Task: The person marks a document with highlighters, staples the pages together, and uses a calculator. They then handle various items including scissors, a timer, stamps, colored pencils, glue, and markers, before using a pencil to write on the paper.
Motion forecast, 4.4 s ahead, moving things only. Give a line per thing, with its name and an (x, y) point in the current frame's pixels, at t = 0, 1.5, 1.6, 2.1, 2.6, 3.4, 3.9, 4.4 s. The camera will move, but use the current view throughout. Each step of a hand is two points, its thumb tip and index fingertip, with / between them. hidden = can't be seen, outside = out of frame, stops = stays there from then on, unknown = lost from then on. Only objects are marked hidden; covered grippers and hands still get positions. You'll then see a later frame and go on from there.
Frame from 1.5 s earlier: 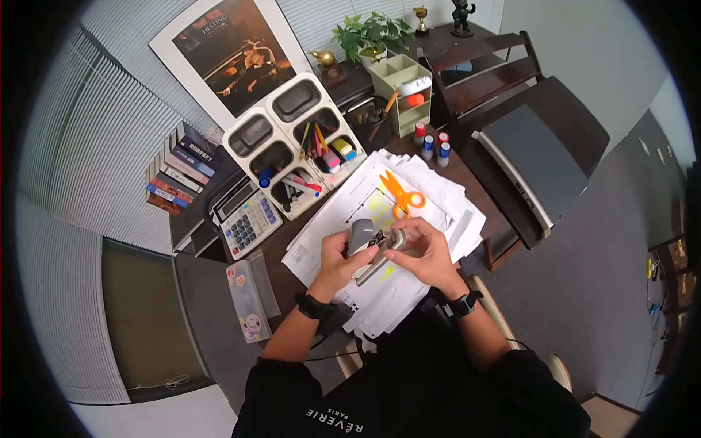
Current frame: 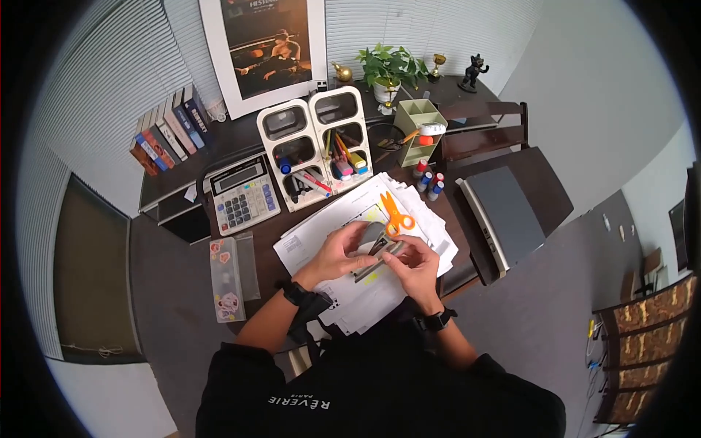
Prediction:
gray stapler: (377, 249) (332, 267) (332, 269) (332, 269) (345, 258) (341, 259) stops
orange scissors: (395, 216) (395, 216) (395, 216) (395, 216) (394, 213) (395, 236) (384, 242) (388, 241)
left hand: (376, 260)/(375, 226) (291, 284)/(282, 272) (294, 294)/(283, 284) (299, 296)/(284, 279) (312, 280)/(300, 265) (312, 282)/(296, 267) (314, 284)/(300, 271) (313, 292)/(305, 278)
right hand: (382, 259)/(390, 238) (376, 263)/(370, 244) (375, 261)/(370, 241) (377, 258)/(371, 240) (402, 232)/(409, 217) (404, 252)/(404, 234) stops

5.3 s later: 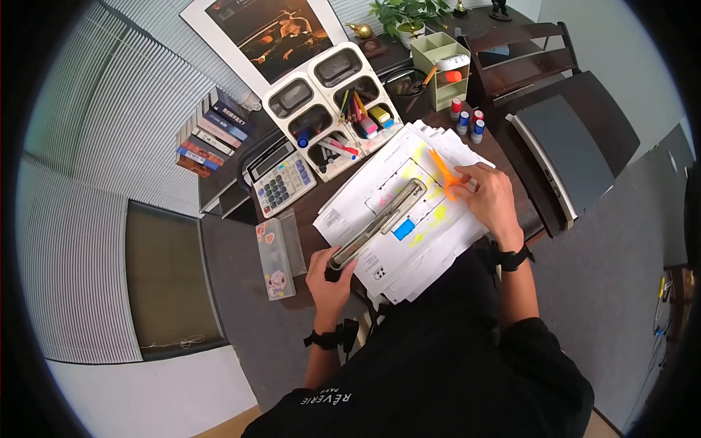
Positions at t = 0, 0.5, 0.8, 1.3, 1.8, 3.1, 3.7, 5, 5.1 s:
gray stapler: (378, 224) (374, 225) (381, 222) (376, 225) (377, 225) (399, 215) (374, 224) (405, 209) (415, 205)
left hand: (352, 261)/(339, 249) (340, 248)/(324, 233) (345, 229)/(327, 204) (338, 245)/(322, 225) (337, 250)/(320, 232) (388, 206)/(390, 175) (331, 253)/(318, 238) (393, 221)/(393, 205) (413, 207)/(416, 188)
right hand: (460, 191)/(458, 169) (416, 216)/(415, 195) (417, 220)/(419, 204) (418, 221)/(421, 203) (429, 217)/(426, 196) (425, 224)/(426, 201) (424, 220)/(423, 199) (425, 221)/(429, 200) (426, 219)/(430, 199)

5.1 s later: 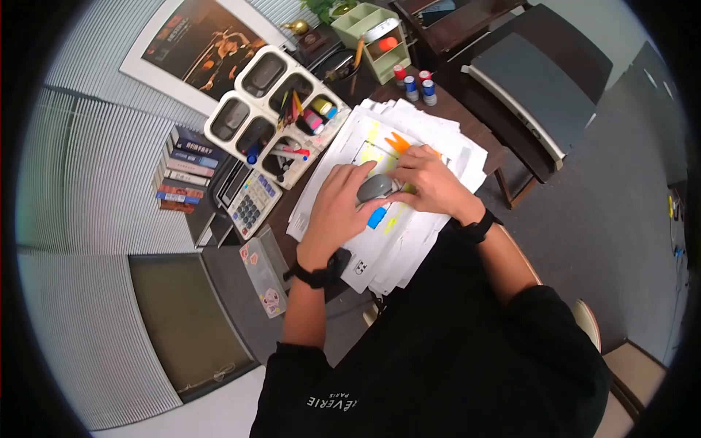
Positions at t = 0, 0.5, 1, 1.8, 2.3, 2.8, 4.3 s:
gray stapler: (377, 189) (353, 195) (365, 195) (355, 192) (367, 196) (366, 199) (374, 188)
left hand: (373, 193)/(370, 173) (341, 199)/(329, 174) (345, 196)/(340, 171) (341, 193)/(348, 177) (356, 202)/(351, 185) (365, 206)/(350, 185) (372, 209)/(364, 175)
right hand: (395, 201)/(394, 179) (387, 205)/(389, 182) (391, 203)/(391, 180) (366, 216)/(366, 177) (363, 209)/(362, 171) (361, 215)/(359, 175) (387, 188)/(388, 154)

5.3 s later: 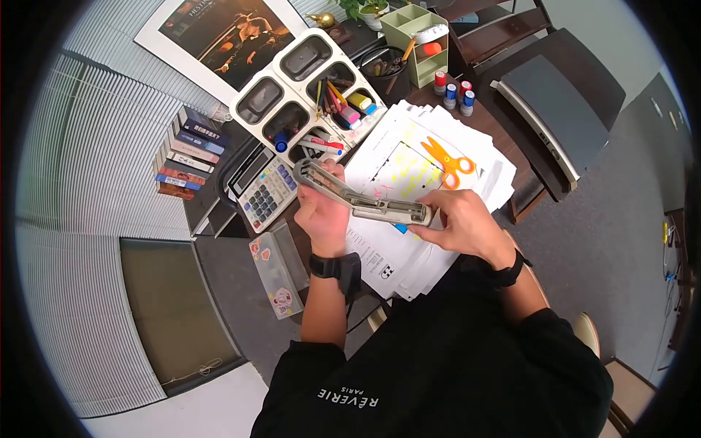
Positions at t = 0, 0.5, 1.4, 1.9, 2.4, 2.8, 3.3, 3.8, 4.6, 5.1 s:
gray stapler: (361, 204) (347, 200) (405, 201) (382, 200) (360, 197) (352, 208) stops
left hand: (302, 195)/(309, 164) (285, 187)/(289, 158) (391, 198)/(393, 171) (327, 188)/(342, 163) (284, 192)/(302, 169) (267, 206)/(289, 181) (271, 209)/(292, 184) (268, 210)/(288, 183) (273, 210)/(290, 180) (268, 207)/(282, 182)
right hand: (418, 229)/(425, 206) (404, 236)/(418, 218) (415, 215)/(423, 185) (417, 210)/(424, 185) (416, 222)/(424, 198) (412, 239)/(425, 221) stops

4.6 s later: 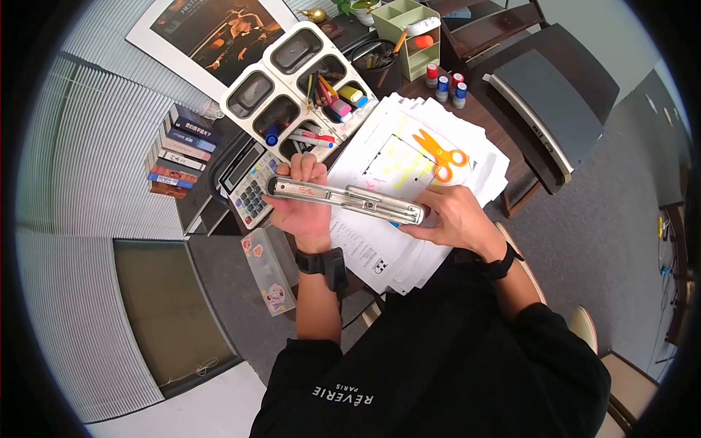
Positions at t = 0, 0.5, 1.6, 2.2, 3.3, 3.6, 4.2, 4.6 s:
gray stapler: (346, 199) (342, 200) (379, 172) (447, 150) (401, 184) (411, 188) (406, 206) (401, 192)
left hand: (264, 204)/(281, 174) (259, 201)/(273, 176) (289, 191)/(305, 156) (402, 200)/(389, 180) (388, 193)/(380, 185) (401, 202)/(394, 186) (410, 241)/(405, 162) (402, 225)/(392, 160)
right hand: (408, 228)/(422, 211) (405, 231)/(420, 214) (440, 195)/(437, 160) (484, 142)/(481, 106) (415, 201)/(415, 161) (410, 191)/(418, 164) (410, 195)/(400, 177) (401, 233)/(398, 170)

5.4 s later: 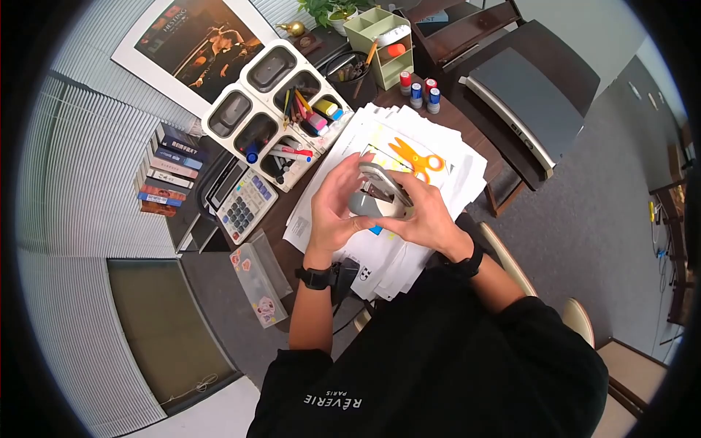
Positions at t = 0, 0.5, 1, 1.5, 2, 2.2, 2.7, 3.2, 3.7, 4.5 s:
gray stapler: (379, 194) (370, 200) (375, 208) (371, 192) (383, 169) (380, 170) (360, 193) (362, 194) (350, 202) (348, 208)
left hand: (379, 222)/(358, 156) (352, 198)/(349, 175) (372, 217)/(368, 187) (298, 191)/(311, 167) (300, 189)/(308, 161) (309, 187)/(316, 156) (320, 189)/(316, 166) (348, 203)/(335, 177) (313, 230)/(302, 219) (315, 237)/(305, 223)
right hand: (374, 223)/(384, 171) (378, 208)/(379, 180) (383, 219)/(384, 202) (413, 187)/(415, 168) (447, 161)/(447, 145) (440, 168)/(441, 151) (401, 193)/(401, 176) (403, 196)/(400, 173) (400, 189)/(393, 167) (399, 192)/(400, 171)

